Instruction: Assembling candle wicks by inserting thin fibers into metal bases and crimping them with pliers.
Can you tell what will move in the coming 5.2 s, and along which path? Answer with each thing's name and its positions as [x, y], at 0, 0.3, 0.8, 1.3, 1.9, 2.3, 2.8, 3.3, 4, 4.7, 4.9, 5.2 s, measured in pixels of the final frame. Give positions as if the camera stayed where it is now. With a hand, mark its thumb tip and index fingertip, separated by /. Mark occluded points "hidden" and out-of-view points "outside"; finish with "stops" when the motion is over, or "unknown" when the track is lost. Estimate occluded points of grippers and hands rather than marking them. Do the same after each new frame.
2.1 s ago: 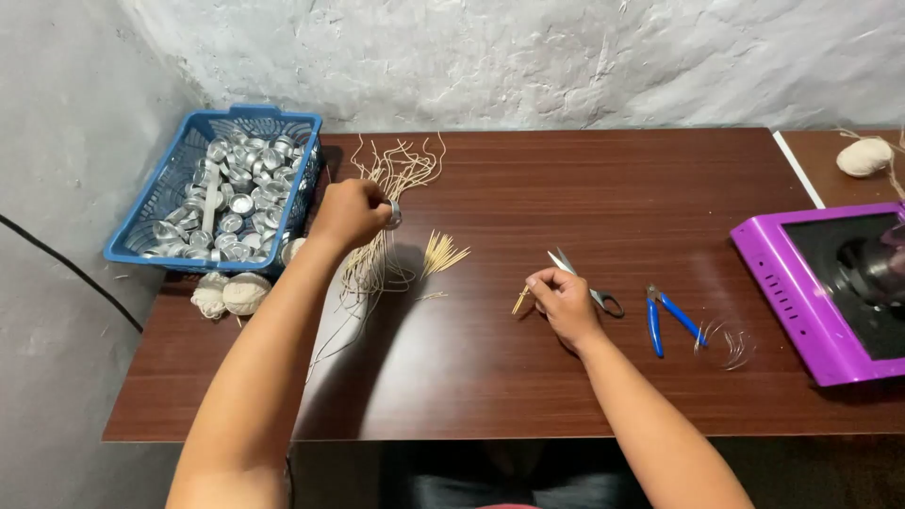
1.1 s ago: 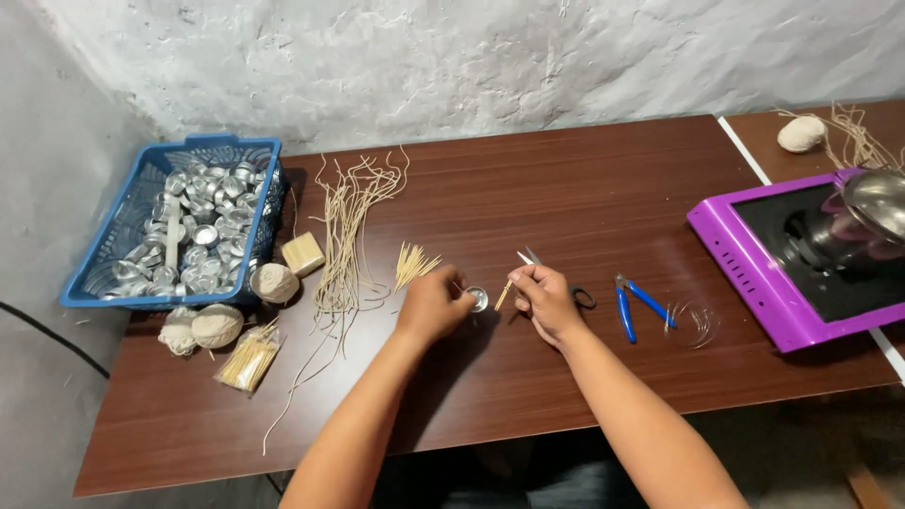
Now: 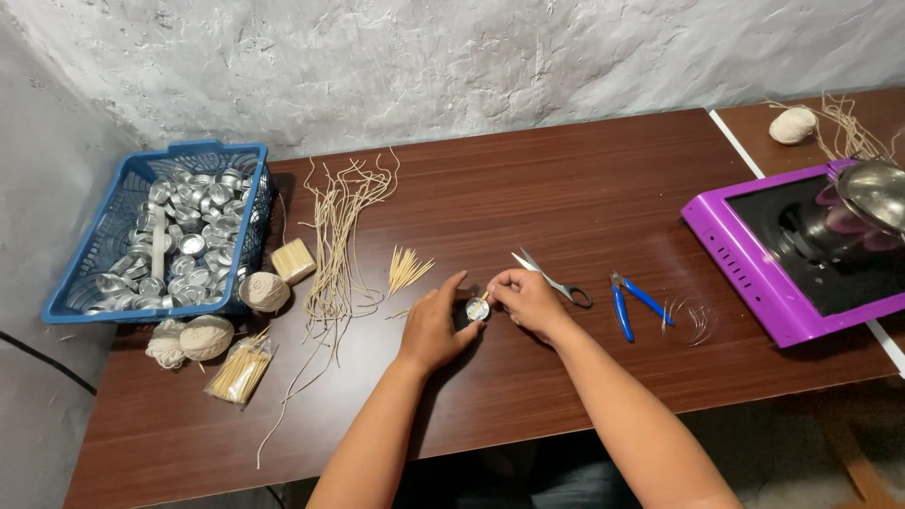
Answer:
bound toothpick holder with wick: [485, 300] [479, 304] stops
left hand: [477, 328]/[464, 273] [478, 327]/[466, 275] [477, 328]/[466, 276] [479, 326]/[463, 300] stops
right hand: [490, 290]/[486, 288] [486, 295]/[482, 293] [488, 294]/[486, 289] [494, 295]/[481, 282] [487, 296]/[474, 283] [485, 302]/[475, 296] [482, 305]/[477, 299] [487, 310]/[483, 305] [487, 308]/[482, 304] [501, 303]/[492, 289] [501, 314]/[488, 289] [503, 322]/[494, 282]

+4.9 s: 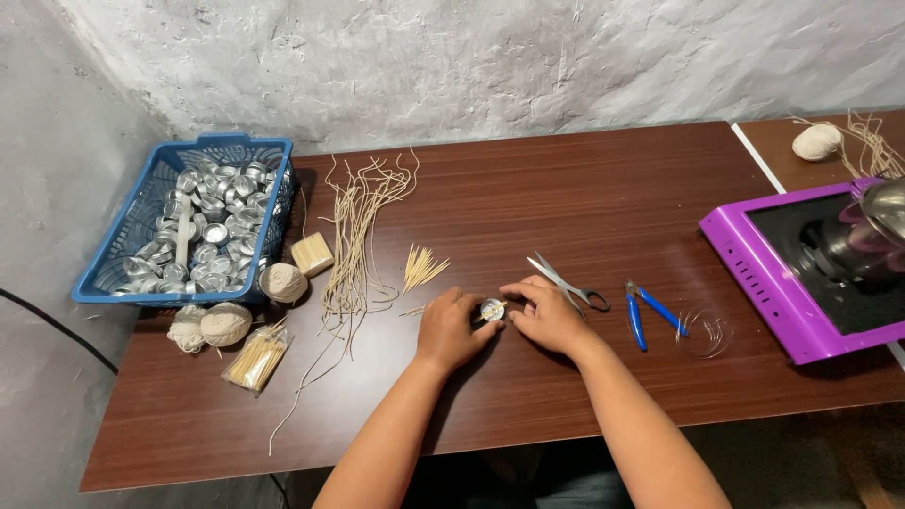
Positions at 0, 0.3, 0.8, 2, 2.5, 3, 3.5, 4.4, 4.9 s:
small aluminium tealight cup: [492, 310] [492, 308] [496, 309] [577, 193] [570, 198] stops
bound toothpick holder with wick: [493, 311] [492, 310] [496, 313] [576, 195] [569, 198] stops
short piece of wick string: [412, 312] [412, 312] [412, 312] [412, 312] [412, 312] [412, 312] hidden hidden [411, 276]
left hand: [497, 327]/[484, 301] [500, 332]/[482, 302] [486, 333]/[482, 314] [479, 327]/[482, 314] [478, 325]/[482, 312] [478, 325]/[481, 313] [410, 278]/[416, 266] [402, 306]/[402, 307] [426, 288]/[416, 273]
right hand: [515, 316]/[503, 291] [516, 324]/[509, 284] [501, 326]/[506, 280] [579, 207]/[587, 174] [572, 211]/[572, 183] [593, 215]/[589, 180] [625, 265]/[626, 248] [525, 366]/[517, 354] [522, 353]/[516, 336]

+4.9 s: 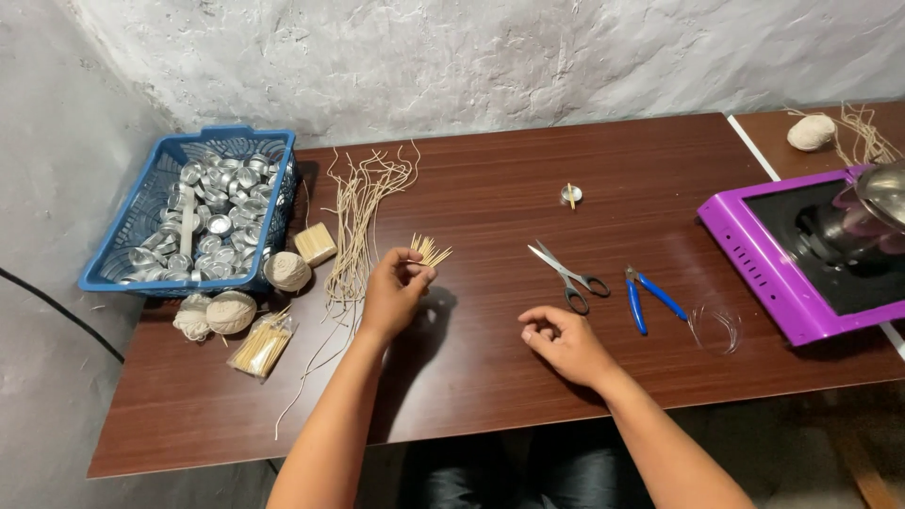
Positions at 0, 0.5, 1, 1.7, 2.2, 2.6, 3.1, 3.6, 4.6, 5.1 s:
short piece of wick string: [417, 263] [472, 260] [484, 261] [484, 261] [495, 256] hidden hidden hidden hidden hidden
pair of wooden toothpicks: hidden hidden hidden hidden hidden hidden hidden [411, 226] [461, 262] [487, 281]
left hand: [432, 275]/[422, 261] [470, 269]/[461, 254] [421, 266]/[417, 265] [406, 251]/[411, 241] [430, 248]/[427, 249] [402, 252]/[400, 252] [398, 260]/[396, 264] [401, 242]/[395, 243] [495, 270]/[495, 268] [490, 284]/[491, 279]
right hand: [528, 337]/[521, 321] [473, 257]/[473, 255] [489, 253]/[488, 256] [489, 251]/[488, 255] [496, 243]/[492, 250] [490, 247]/[491, 254] [488, 249]/[488, 255] [490, 250]/[490, 254] [493, 253]/[489, 251] [484, 268]/[483, 269]

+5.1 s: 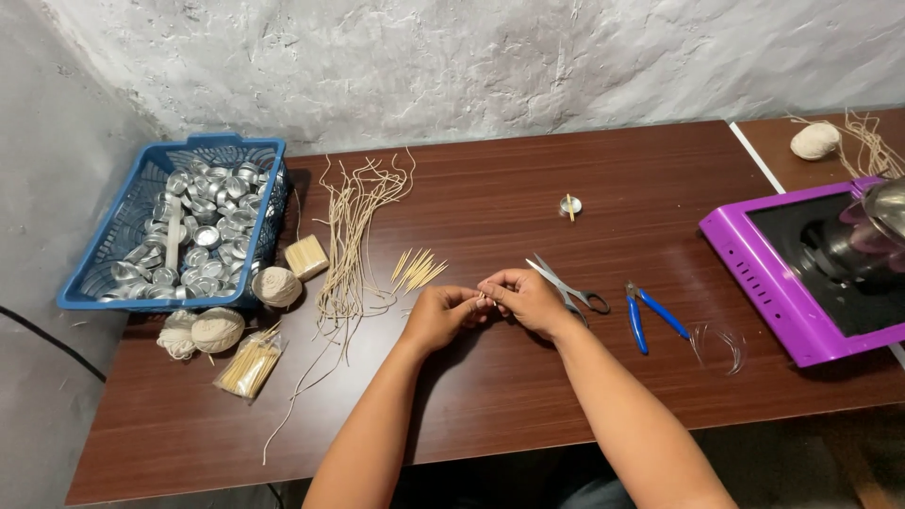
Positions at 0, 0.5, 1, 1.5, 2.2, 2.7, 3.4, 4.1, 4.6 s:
right hand: [480, 286]/[478, 286] [483, 280]/[480, 280] [486, 276]/[483, 276] [500, 264]/[504, 255] [503, 266]/[502, 263] [490, 274]/[489, 277] [486, 280]/[481, 283] [478, 289]/[473, 279] [479, 290]/[475, 296]

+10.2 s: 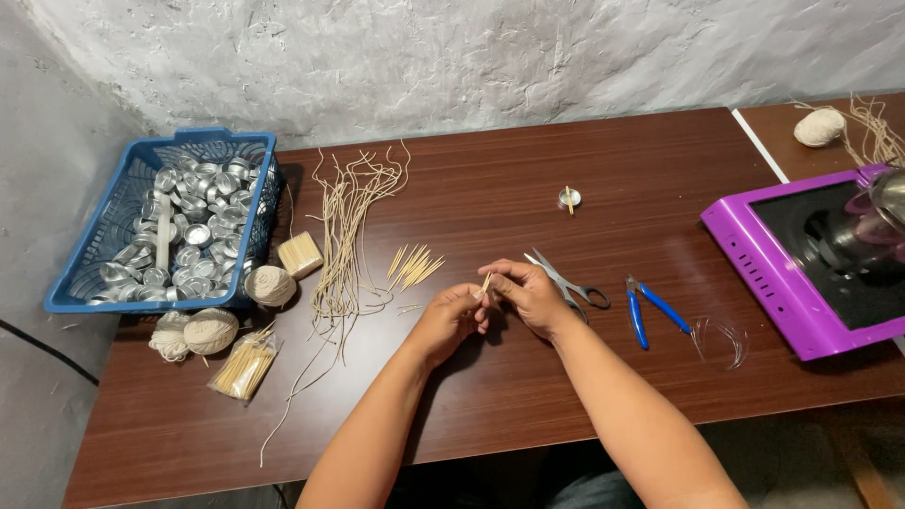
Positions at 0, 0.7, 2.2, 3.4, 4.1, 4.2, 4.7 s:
coil of thin wire: [720, 341] [720, 341] [720, 341] [711, 342] [707, 278] [703, 271] [567, 330]
left hand: [483, 293]/[488, 301] [487, 298]/[494, 306] [497, 305]/[492, 314] [496, 311]/[490, 320] [495, 310]/[489, 317] [494, 310]/[488, 317] [482, 292]/[480, 300]
right hand: [487, 278]/[476, 273] [485, 280]/[482, 290] [495, 282]/[491, 288] [706, 308]/[699, 301] [756, 247]/[733, 241] [749, 243]/[725, 239] [629, 278]/[604, 269]

